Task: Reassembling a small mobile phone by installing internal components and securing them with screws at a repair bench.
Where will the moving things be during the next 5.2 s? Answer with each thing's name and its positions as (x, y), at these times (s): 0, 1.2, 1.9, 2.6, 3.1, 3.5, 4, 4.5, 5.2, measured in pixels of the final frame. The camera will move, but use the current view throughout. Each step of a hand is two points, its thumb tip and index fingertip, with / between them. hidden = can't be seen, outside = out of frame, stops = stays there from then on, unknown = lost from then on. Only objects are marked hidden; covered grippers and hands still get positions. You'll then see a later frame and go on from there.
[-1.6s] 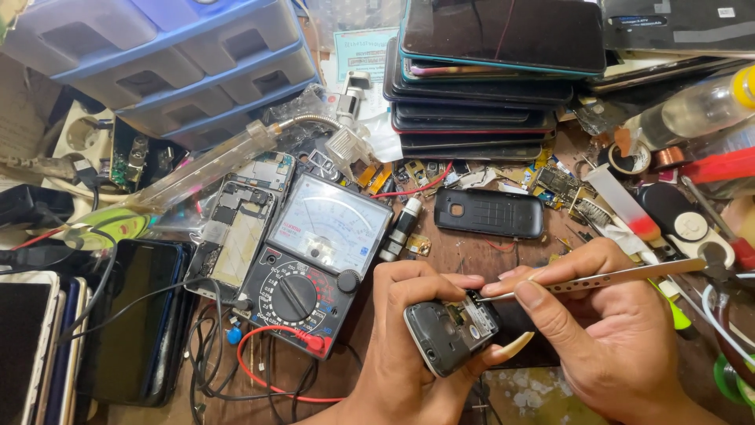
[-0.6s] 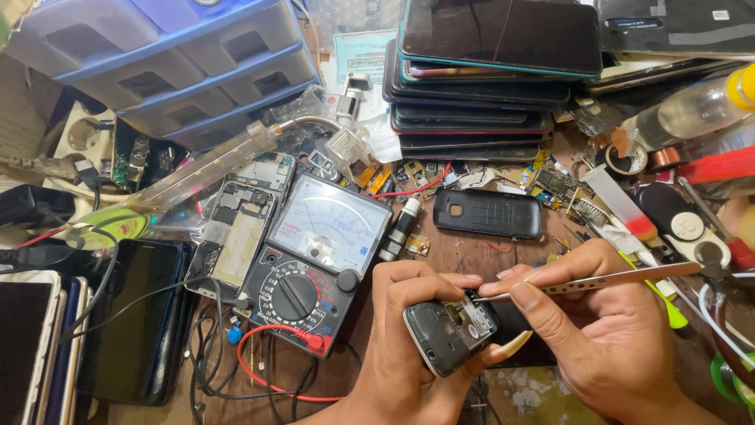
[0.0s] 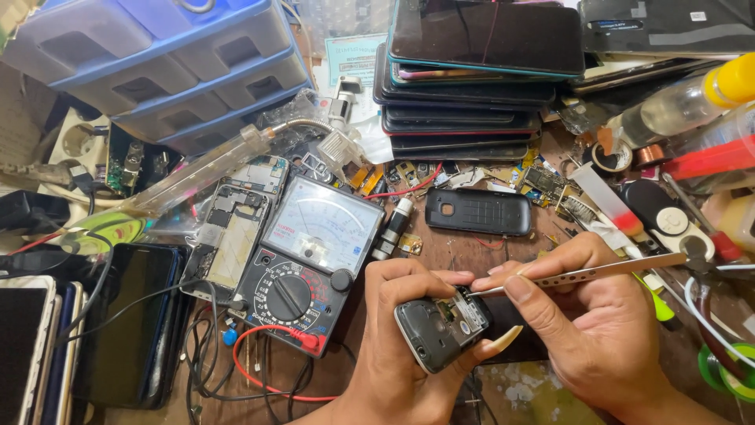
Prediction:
right hand: (515, 284)/(528, 279) (505, 281)/(501, 279) (516, 281)/(516, 277) (515, 282)/(527, 274) (505, 288)/(520, 280) (510, 283)/(525, 279) (504, 286)/(515, 284) stops

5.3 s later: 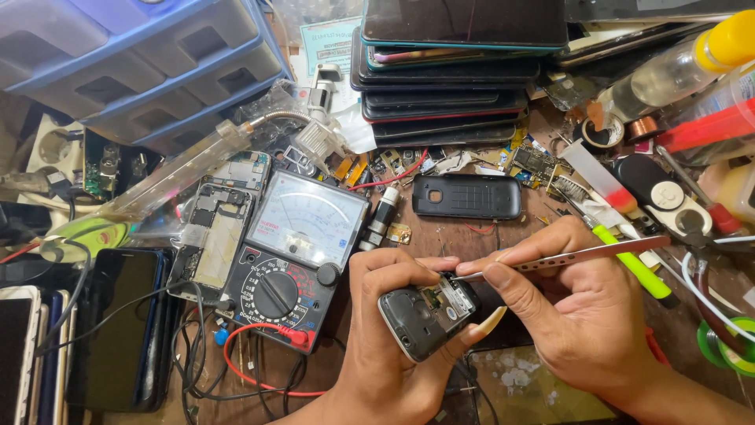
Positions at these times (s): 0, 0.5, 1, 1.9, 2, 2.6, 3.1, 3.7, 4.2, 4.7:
small keypad mobile phone: (429, 315) (430, 318) (430, 316) (429, 319) (430, 317) (428, 317) (428, 316) (429, 316) (426, 313) (395, 290)
perforated metal tweezers: (564, 259) (570, 255) (566, 259) (570, 257) (567, 257) (566, 252) (563, 254) (562, 256) (564, 251) (621, 262)
left hand: (482, 326)/(429, 278) (482, 332)/(430, 280) (482, 329)/(430, 277) (482, 331)/(429, 281) (482, 329)/(429, 280) (482, 328)/(430, 277) (479, 326)/(430, 277) (480, 326)/(432, 280) (476, 324)/(428, 278) (442, 317)/(417, 230)
right hand: (489, 269)/(493, 266) (497, 267)/(518, 260) (492, 269)/(501, 265) (495, 271)/(514, 263) (491, 271)/(505, 265) (495, 263)/(513, 259) (490, 267)/(504, 261) (487, 267)/(496, 262) (494, 265)/(511, 257) (547, 267)/(552, 257)

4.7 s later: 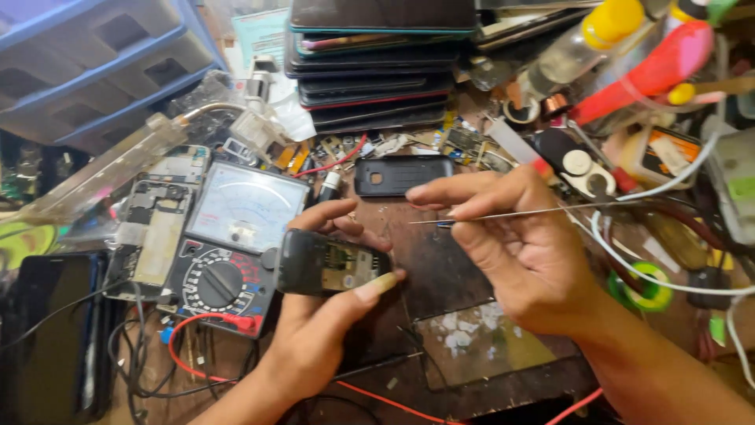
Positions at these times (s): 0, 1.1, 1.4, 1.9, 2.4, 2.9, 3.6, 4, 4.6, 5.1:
small keypad mobile phone: (334, 264) (330, 288) (366, 280) (378, 301) (380, 303) (374, 294) (381, 302) (381, 305) (382, 304) (371, 297)
perforated metal tweezers: (519, 214) (494, 268) (533, 217) (483, 231) (483, 230) (483, 227) (482, 227) (483, 228) stops
left hand: (379, 285)/(351, 208) (393, 277)/(393, 266) (420, 307)/(386, 238) (423, 303)/(371, 257) (425, 298)/(373, 259) (418, 293)/(372, 256) (421, 291)/(375, 257) (420, 290)/(375, 258) (412, 289)/(376, 260) (414, 289)/(369, 255)
right hand: (462, 226)/(465, 217) (420, 276)/(411, 262) (475, 226)/(470, 215) (435, 254)/(431, 247) (434, 251)/(431, 247) (436, 244)/(434, 240) (433, 247)/(431, 240) (433, 245)/(433, 241) (426, 250)/(427, 242) (430, 250)/(428, 246)

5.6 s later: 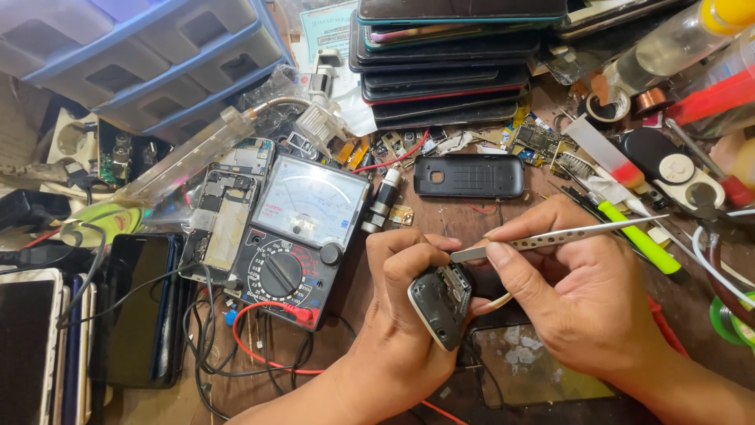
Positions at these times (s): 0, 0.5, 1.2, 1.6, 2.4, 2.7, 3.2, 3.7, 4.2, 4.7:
small keypad mobile phone: (441, 305) (445, 314) (435, 301) (436, 302) (438, 307) (436, 305) (425, 281) (405, 256) (392, 255) (391, 249)
perforated metal tweezers: (554, 237) (555, 240) (553, 243) (552, 240) (557, 242) (557, 239) (699, 209) (639, 227) (620, 266) (550, 328)
left hand: (479, 295)/(441, 258) (477, 298)/(441, 268) (482, 298)/(435, 257) (481, 296)/(438, 257) (482, 298)/(438, 258) (481, 296)/(437, 256) (466, 289)/(422, 229) (456, 282)/(408, 218) (438, 257)/(425, 220) (428, 252)/(423, 219)
right hand: (496, 252)/(494, 245) (491, 256)/(491, 249) (492, 256)/(489, 249) (492, 253)/(488, 248) (497, 251)/(493, 244) (496, 251)/(493, 244) (641, 189)/(556, 216) (576, 244)/(590, 219) (640, 280)/(612, 251) (564, 330)/(559, 301)

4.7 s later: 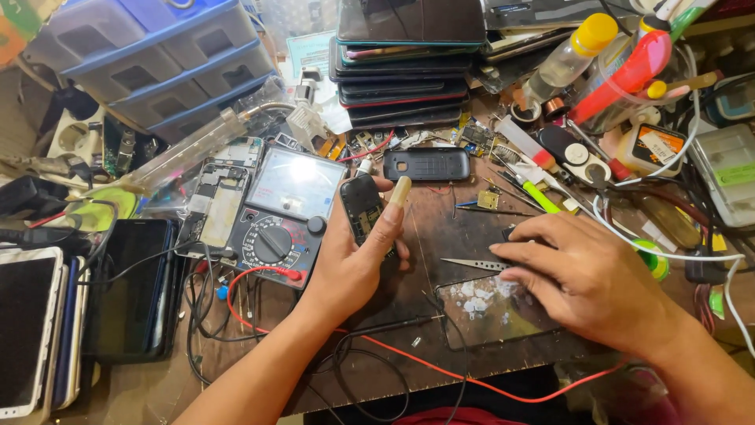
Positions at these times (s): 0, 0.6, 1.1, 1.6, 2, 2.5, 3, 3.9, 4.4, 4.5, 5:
small keypad mobile phone: (366, 213) (387, 238) (389, 244) (396, 247) (387, 241) (377, 239) (390, 238) (386, 220) stops
phone back cover: (427, 164) (427, 164) (427, 164) (427, 164) (427, 164) (427, 164) (428, 171) (389, 217) stops
black phone battery: (510, 237) (493, 218) (478, 202) (414, 250) (401, 250) (384, 250) (393, 243) hidden hidden hidden hidden
left hand: (395, 209)/(390, 190) (363, 206)/(422, 200) (365, 208)/(424, 201) (367, 216)/(439, 215) (395, 221)/(421, 214) (381, 200)/(406, 200) (360, 204)/(398, 193) (397, 212)/(394, 182) (392, 217)/(381, 191) (394, 218)/(382, 189) (396, 215)/(391, 186)
right hand: (503, 274)/(498, 251) (520, 248)/(505, 232) (486, 203)/(480, 173) (423, 260)/(418, 226) (399, 266)/(401, 251) (453, 185)/(451, 157) (437, 185)/(433, 169) (411, 256)/(409, 213) (402, 259)/(402, 206) (406, 256)/(406, 206) (406, 251)/(413, 206)

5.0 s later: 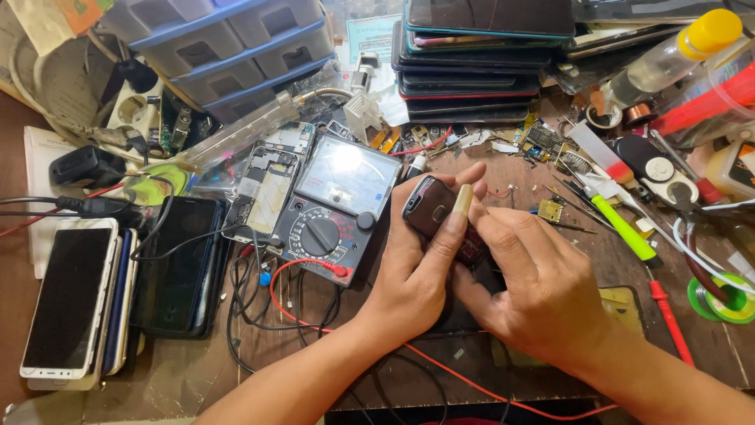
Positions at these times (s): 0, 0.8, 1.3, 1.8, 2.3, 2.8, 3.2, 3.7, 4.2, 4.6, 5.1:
small keypad mobile phone: (442, 222) (472, 216) (471, 223) (474, 227) (468, 231) (488, 215) (498, 201) (499, 200) (496, 202) (494, 210) (491, 212)
phone back cover: (444, 218) (476, 210) (478, 211) hidden hidden hidden hidden hidden hidden hidden hidden
left hand: (458, 219)/(454, 186) (416, 198)/(449, 176) (432, 201)/(448, 194) (453, 220)/(460, 198) (448, 207)/(452, 173) (446, 205)/(454, 159) (470, 224)/(462, 181) (477, 257)/(473, 179) (476, 258)/(468, 182) (473, 259)/(470, 185) (472, 261)/(468, 191)
right hand: (459, 256)/(473, 210) (509, 239)/(497, 201) (490, 252)/(484, 205) (483, 262)/(494, 224) (498, 255)/(477, 222) (504, 239)/(497, 213) (512, 228)/(507, 199) (510, 227)/(503, 197) (505, 228)/(496, 199) (502, 231)/(500, 210) (500, 230)/(508, 206)

